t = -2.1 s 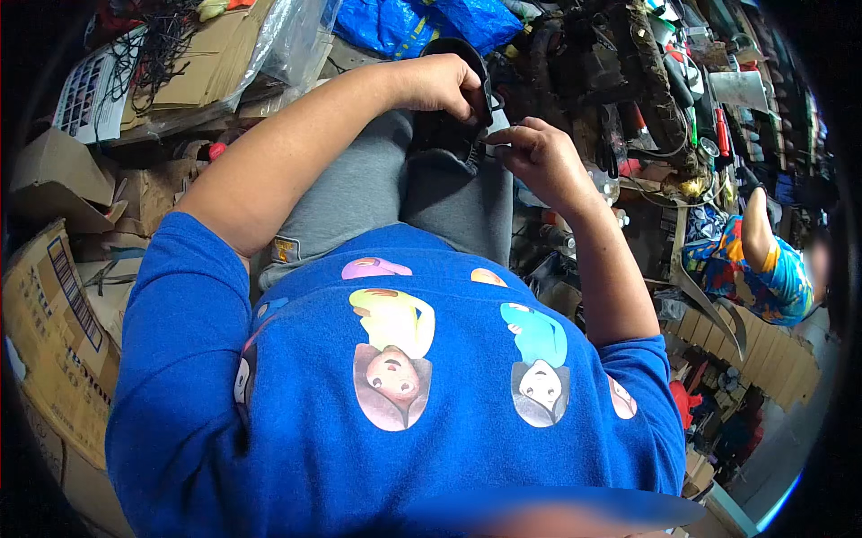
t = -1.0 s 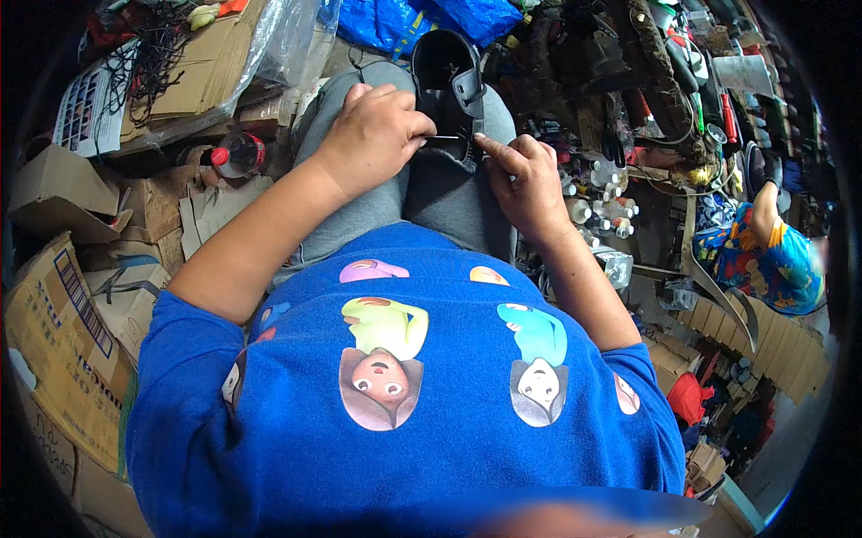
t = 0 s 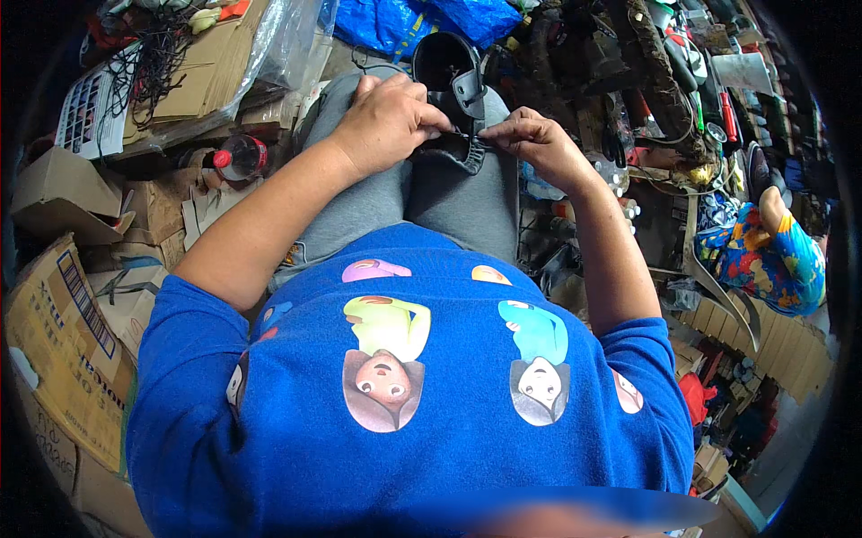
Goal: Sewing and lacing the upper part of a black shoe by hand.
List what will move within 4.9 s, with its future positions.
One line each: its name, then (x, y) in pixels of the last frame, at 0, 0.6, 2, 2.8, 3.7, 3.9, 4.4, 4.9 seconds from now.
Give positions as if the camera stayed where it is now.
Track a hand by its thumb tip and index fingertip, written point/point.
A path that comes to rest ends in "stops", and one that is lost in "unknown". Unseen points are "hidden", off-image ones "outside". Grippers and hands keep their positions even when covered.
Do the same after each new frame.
black sewing thread: hidden (494, 136) (493, 147) (438, 126) (419, 105) (449, 115) (399, 122) hidden
metal sewing needle: (458, 133) (482, 133) hidden (449, 108) (436, 77) (446, 86) (468, 104) (486, 119)
left hand: (431, 133)/(444, 127) (442, 142)/(443, 128) (439, 135)/(444, 133) (419, 103)/(419, 98) (408, 80)/(401, 50) (441, 64)/(460, 87) (50, 157)/(53, 146) (474, 124)/(470, 84)
right hand: (507, 149)/(484, 135) (487, 150)/(480, 129) (504, 137)/(504, 129) (515, 77)/(490, 82) (462, 115)/(452, 108) (463, 116)/(448, 110) (632, 228)/(636, 226) (506, 127)/(499, 115)

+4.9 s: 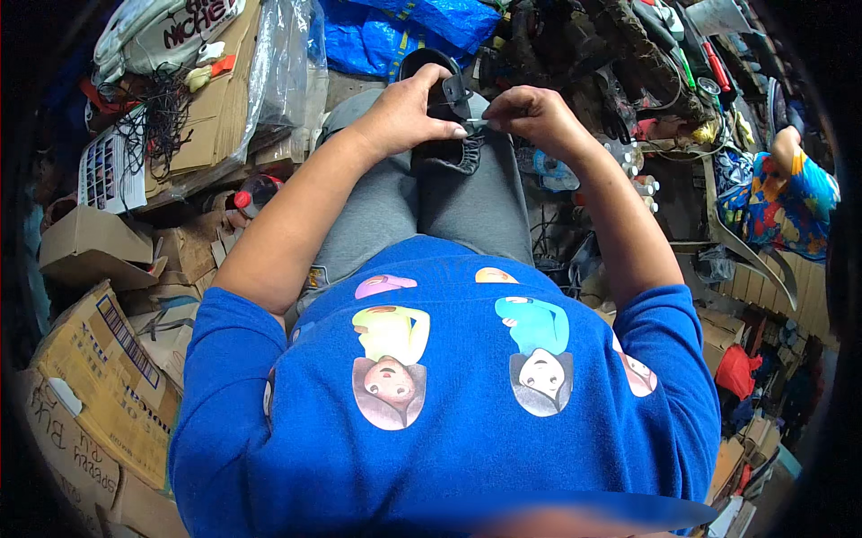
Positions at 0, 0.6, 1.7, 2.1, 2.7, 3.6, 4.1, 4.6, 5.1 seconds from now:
black sewing thread: hidden hidden (455, 142) (502, 125) (489, 135) (495, 138) (500, 170) (474, 162) (494, 167)
metal sewing needle: (477, 122) (476, 140) hidden hidden hidden (262, 103) hidden hidden hidden
left hand: (464, 130)/(454, 92) (449, 142)/(462, 133) (418, 149)/(418, 115) (345, 121)/(328, 135) (347, 63)/(340, 108) (247, 78)/(260, 85) (465, 140)/(470, 118) (461, 138)/(471, 120) (456, 139)/(466, 120)
right hand: (497, 126)/(488, 116) (491, 153)/(482, 141) (481, 147)/(486, 147) (608, 128)/(571, 106) (624, 141)/(606, 134) (612, 149)/(578, 147) (550, 94)/(549, 88) (480, 167)/(496, 159) (517, 180)/(529, 184)

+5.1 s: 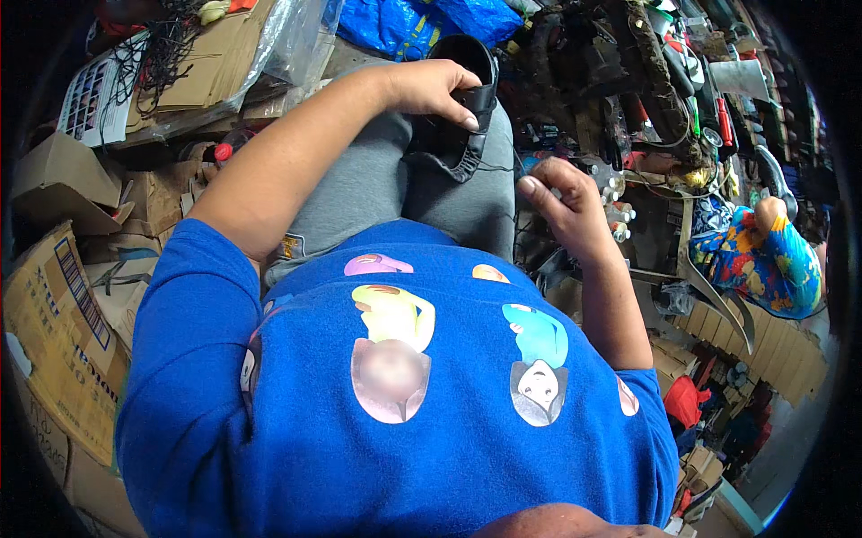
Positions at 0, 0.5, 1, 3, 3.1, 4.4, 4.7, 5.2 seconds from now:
black leather shoe: (457, 109) (458, 111) (459, 112) (489, 114) (490, 110) (452, 100) stops
black sewing thread: (501, 167) (493, 165) hidden (485, 136) (486, 131) (361, 64) stops
metal sewing needle: hidden hidden hidden hidden hidden (438, 140) (460, 135) (460, 128)
metal sewing needle: hidden (489, 148) (487, 145) (515, 146) (515, 143) hidden hidden hidden
left hand: (466, 131)/(479, 115) (462, 133)/(474, 119) (471, 129)/(480, 124) (506, 134)/(511, 128) (505, 131)/(511, 126) (406, 137)/(420, 133) (421, 133)/(438, 129) (425, 124)/(442, 122)
right hand: (522, 185)/(531, 191) (514, 168)/(499, 149) (511, 163)/(498, 145) (525, 158)/(518, 149) (524, 151)/(517, 144) (488, 160)/(477, 142) (497, 160)/(485, 139) (506, 147)/(486, 134)

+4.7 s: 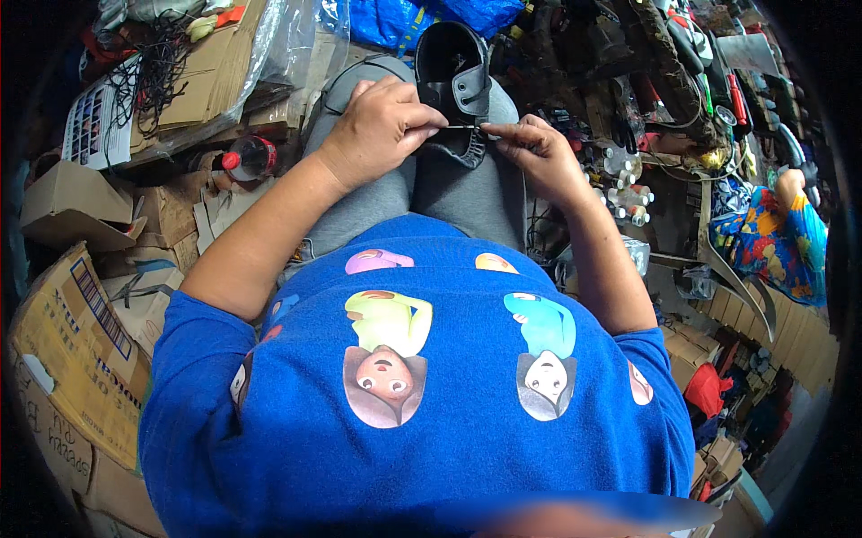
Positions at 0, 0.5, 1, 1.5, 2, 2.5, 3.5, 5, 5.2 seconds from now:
black sewing thread: (357, 67) (354, 64) (354, 65) (347, 73) (352, 68) (399, 85) (492, 130) (341, 69) (344, 68)
left hand: (420, 129)/(436, 123) (424, 119)/(441, 116) (424, 119)/(440, 118) (435, 116)/(449, 113) (447, 131)/(445, 113) (441, 120)/(439, 116) (439, 124)/(443, 121) (457, 110)/(462, 60) (465, 116)/(462, 88)
right hand: (501, 149)/(486, 129) (510, 135)/(488, 123) (508, 136)/(488, 123) (504, 138)/(486, 122) (491, 135)/(484, 120) (500, 131)/(504, 127) (504, 124)/(502, 121) (519, 112)/(512, 101) (509, 117)/(501, 107)

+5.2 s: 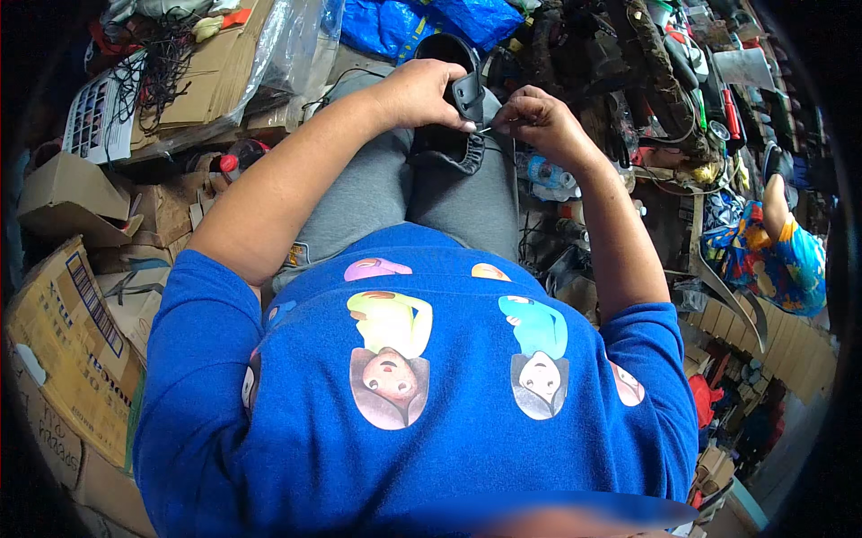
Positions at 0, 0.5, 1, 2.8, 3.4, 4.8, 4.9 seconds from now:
black sewing thread: (346, 76) (353, 74) hidden (399, 116) (496, 152) (494, 144) (494, 144)
left hand: (462, 128)/(460, 100) (454, 139)/(467, 132) (442, 127)/(463, 118) (366, 50)/(371, 37) (466, 126)/(468, 113) (459, 127)/(470, 117) (458, 126)/(468, 116)
right hand: (505, 130)/(498, 120) (501, 153)/(490, 138) (497, 139)/(487, 139) (590, 163)/(600, 139) (505, 165)/(518, 166) (503, 142)/(489, 130) (499, 141)/(489, 132)

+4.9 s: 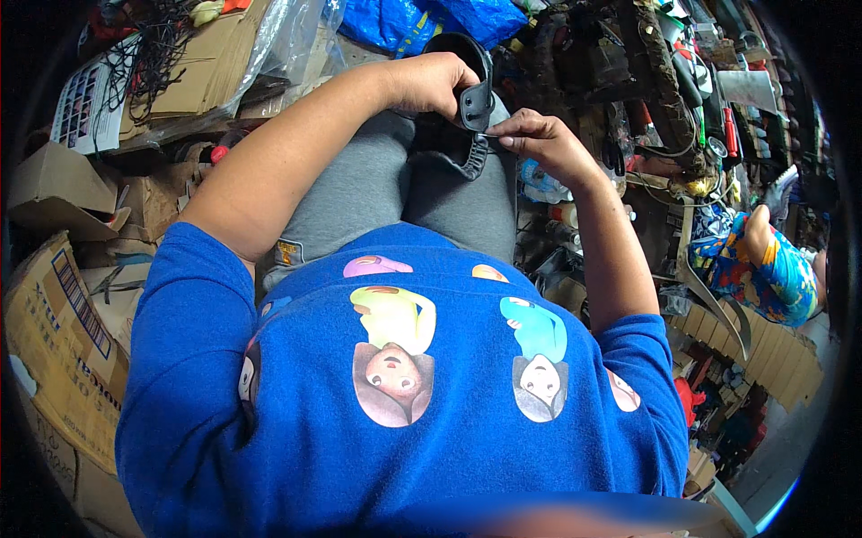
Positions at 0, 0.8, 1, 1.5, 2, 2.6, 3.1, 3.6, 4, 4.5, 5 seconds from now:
metal sewing needle: hidden (442, 130) (448, 126) (458, 130) (460, 129) (462, 132) hidden hidden hidden hidden hidden
left hand: (462, 127)/(472, 118) (415, 130)/(424, 124) (420, 129)/(426, 124) (433, 128)/(440, 118) (433, 128)/(440, 121) (437, 136)/(442, 126) (437, 124)/(444, 120) (452, 137)/(448, 120) (437, 133)/(446, 127) (444, 133)/(448, 131) (434, 138)/(438, 138)
right hand: (502, 144)/(492, 135) (502, 165)/(488, 141) (505, 164)/(488, 139) (519, 150)/(489, 133) (514, 146)/(489, 131) (503, 150)/(487, 133) (497, 148)/(484, 131) (488, 144)/(481, 126) (483, 149)/(490, 146) (516, 163)/(521, 161) (507, 141)/(506, 132)

